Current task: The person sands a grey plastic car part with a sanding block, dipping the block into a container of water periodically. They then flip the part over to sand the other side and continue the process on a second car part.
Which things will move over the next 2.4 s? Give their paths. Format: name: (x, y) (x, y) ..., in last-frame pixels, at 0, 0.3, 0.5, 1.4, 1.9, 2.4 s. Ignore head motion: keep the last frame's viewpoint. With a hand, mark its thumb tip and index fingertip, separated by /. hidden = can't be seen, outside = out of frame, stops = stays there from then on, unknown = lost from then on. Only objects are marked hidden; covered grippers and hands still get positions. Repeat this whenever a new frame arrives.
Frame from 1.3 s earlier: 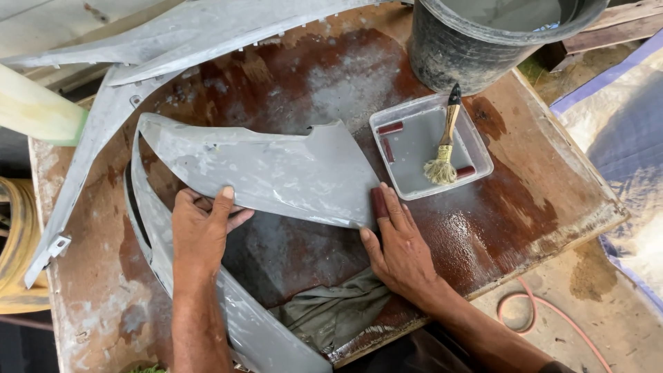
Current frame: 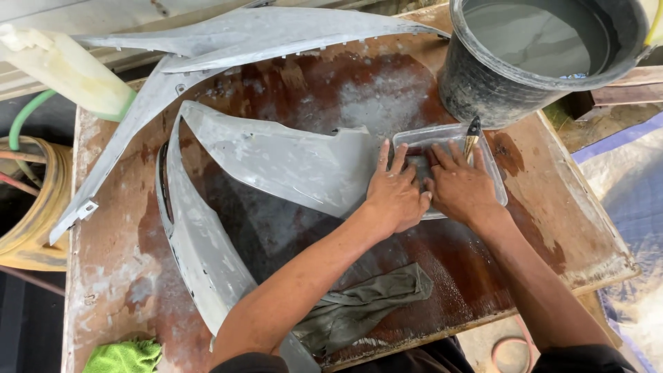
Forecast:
dark red sanding block: hidden (408, 151) (333, 161) (247, 140) (350, 185) (385, 195)
left hand: (425, 192)/(410, 181) (355, 171)/(347, 145) (229, 157)/(196, 128) (227, 160)/(227, 158) (254, 163)/(241, 163) (263, 177)/(254, 169)
right hand: (427, 182)/(436, 169) (395, 177)/(404, 149) (323, 194)/(328, 169) (242, 168)/(248, 138) (328, 212)/(346, 176) (371, 218)/(383, 200)

